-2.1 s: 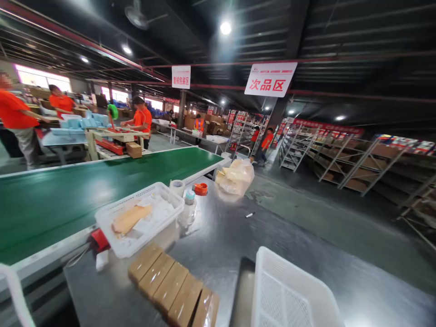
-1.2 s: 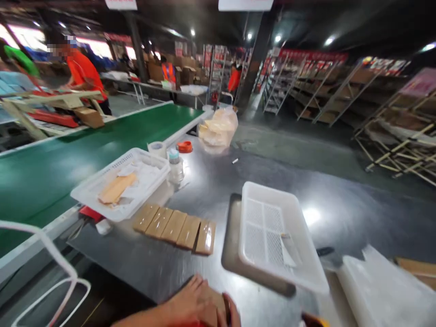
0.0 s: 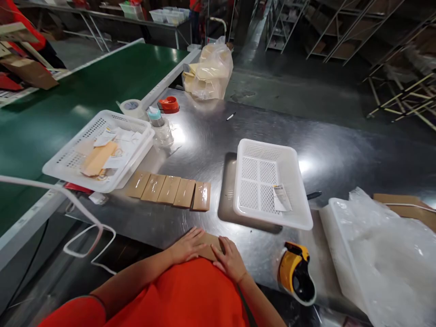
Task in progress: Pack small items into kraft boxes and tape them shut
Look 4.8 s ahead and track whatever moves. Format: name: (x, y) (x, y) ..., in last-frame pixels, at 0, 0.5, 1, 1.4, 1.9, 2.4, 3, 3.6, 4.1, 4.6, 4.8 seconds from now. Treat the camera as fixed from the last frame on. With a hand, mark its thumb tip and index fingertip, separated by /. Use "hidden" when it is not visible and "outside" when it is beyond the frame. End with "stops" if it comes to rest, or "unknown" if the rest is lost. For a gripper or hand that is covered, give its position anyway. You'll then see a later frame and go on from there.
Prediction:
small kraft box: (210, 245) (208, 245) (208, 246) (202, 243) (193, 239) (190, 241) (195, 242) (198, 241) stops
yellow tape dispenser: (296, 272) (296, 272) (294, 272) (191, 254) (170, 244) (164, 246) (166, 247) (172, 249) (167, 245) (169, 245) (170, 241)
right hand: (214, 261)/(211, 245) (216, 259)/(212, 245) (281, 276)/(283, 277) (223, 247)/(225, 261) (223, 246)/(233, 259) (223, 246)/(232, 260) (223, 246)/(234, 260) (225, 249)/(236, 263) (221, 243)/(230, 258) stops

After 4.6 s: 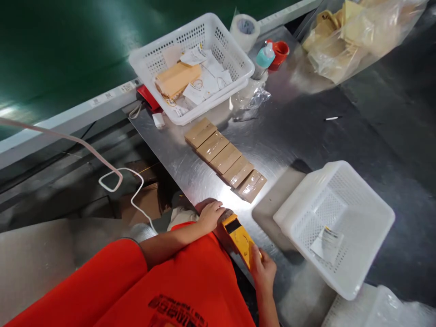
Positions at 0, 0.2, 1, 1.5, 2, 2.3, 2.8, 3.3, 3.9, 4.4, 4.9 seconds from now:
small kraft box: (224, 218) (225, 220) (229, 225) (232, 236) (233, 239) (234, 239) (226, 223) (228, 220) (211, 194) (214, 197) (214, 201)
yellow tape dispenser: (239, 239) (241, 238) (251, 261) (249, 260) (255, 273) (252, 268) hidden hidden (221, 213) (220, 209) (236, 225)
left hand: (217, 216)/(225, 210) (217, 230)/(230, 211) (223, 231)/(236, 216) (225, 245)/(244, 227) (228, 248)/(237, 231) (229, 251)/(243, 233) (228, 252)/(239, 234) (229, 255)/(238, 235) (199, 204)/(210, 179) (202, 207)/(215, 191) (204, 209)/(221, 193)
right hand: (254, 246)/(250, 259) (256, 245)/(252, 259) (259, 264)/(258, 278) (259, 268)/(258, 282) (263, 278)/(261, 291) (260, 274)/(259, 285) unknown

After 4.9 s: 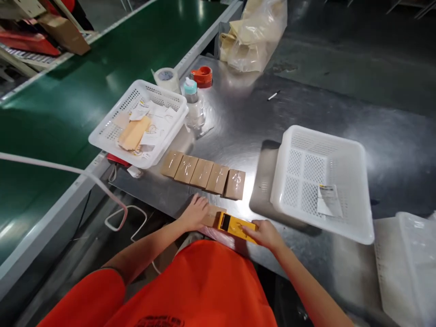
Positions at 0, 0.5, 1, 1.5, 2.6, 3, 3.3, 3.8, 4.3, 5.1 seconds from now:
small kraft box: (211, 215) (209, 216) (214, 220) (191, 216) (194, 213) (207, 220) (189, 216) (192, 215) (227, 228) (250, 244)
yellow tape dispenser: (236, 228) (255, 239) (265, 244) (215, 223) (235, 233) (251, 238) (213, 221) (206, 214) (259, 236) (342, 270)
left hand: (206, 228)/(213, 205) (215, 230)/(220, 211) (221, 235)/(225, 213) (186, 226)/(186, 200) (210, 225)/(215, 211) (208, 234)/(213, 207) (189, 228)/(193, 201) (191, 228)/(198, 204) (221, 236)/(219, 201) (244, 223)/(242, 205)
right hand: (243, 226)/(252, 235) (260, 238)/(270, 250) (270, 243)/(280, 254) (221, 224)/(232, 233) (238, 230)/(244, 238) (260, 240)/(270, 248) (221, 219)/(230, 225) (209, 208)/(221, 213) unknown

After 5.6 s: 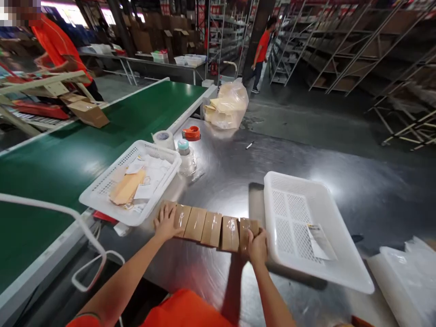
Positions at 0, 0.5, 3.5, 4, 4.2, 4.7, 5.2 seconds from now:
small kraft box: (249, 237) (252, 253) hidden hidden hidden hidden hidden
small kraft box: (167, 214) (168, 223) (169, 238) stops
small kraft box: (181, 221) (183, 230) hidden hidden hidden (142, 293) (142, 293)
small kraft box: (196, 224) (198, 237) hidden hidden hidden (201, 263) (201, 263)
small kraft box: (212, 229) (215, 243) hidden hidden hidden (219, 275) (219, 275)
small kraft box: (230, 233) (233, 250) hidden hidden hidden hidden (225, 305)
strip of shipping labels: (320, 243) (320, 243) hidden hidden hidden (181, 256) (177, 263)
left hand: (180, 228)/(173, 208) (186, 244)/(178, 216) unknown
right hand: (251, 229)/(258, 228) (239, 249)/(258, 243) unknown

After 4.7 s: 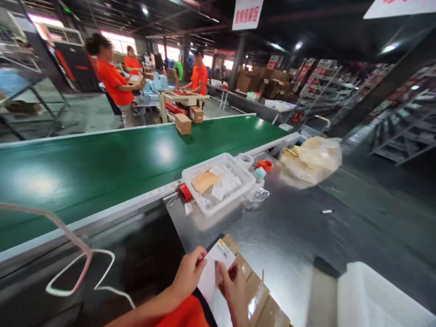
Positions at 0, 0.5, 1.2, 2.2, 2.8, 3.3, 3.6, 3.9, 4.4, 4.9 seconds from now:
strip of shipping labels: (217, 272) (211, 276) (205, 262) (193, 279) (203, 272) (205, 271) (212, 267) (223, 262) (230, 267) (204, 290)
left hand: (206, 260)/(207, 261) (207, 263)/(201, 272) (191, 264)/(186, 270) (206, 264)/(205, 263) (193, 274)/(191, 272) (185, 266)/(177, 268) (171, 257)/(155, 265) (196, 247)/(200, 232) (228, 266)/(226, 274) (213, 283)/(208, 295)
right hand: (222, 262)/(222, 269) (221, 269)/(218, 277) (216, 259)/(212, 270) (238, 265)/(236, 257) (251, 259)/(259, 253) (259, 255)/(255, 254) (273, 261)/(267, 251) (253, 255)/(252, 246) (252, 261)/(258, 257) (210, 282)/(200, 274)

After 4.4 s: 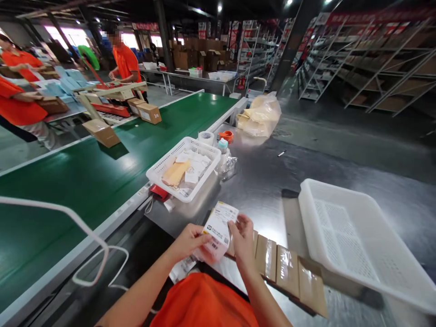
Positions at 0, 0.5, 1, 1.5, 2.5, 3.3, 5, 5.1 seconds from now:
strip of shipping labels: (217, 234) (200, 266) (159, 270) (162, 276) (164, 276) (174, 263) outside outside
single white shipping label: hidden hidden (251, 226) (215, 225) (214, 224) hidden (214, 226) (214, 226)
left hand: (212, 235)/(216, 241) (205, 256)/(206, 267) (162, 270)/(151, 275) (169, 273)/(157, 284) (170, 272)/(158, 283) (176, 253)/(173, 266) outside outside
right hand: (233, 219)/(238, 214) (204, 256)/(194, 255) (257, 222)/(249, 224) (213, 239)/(210, 228) (212, 237)/(209, 227) (202, 218)/(213, 207) outside outside

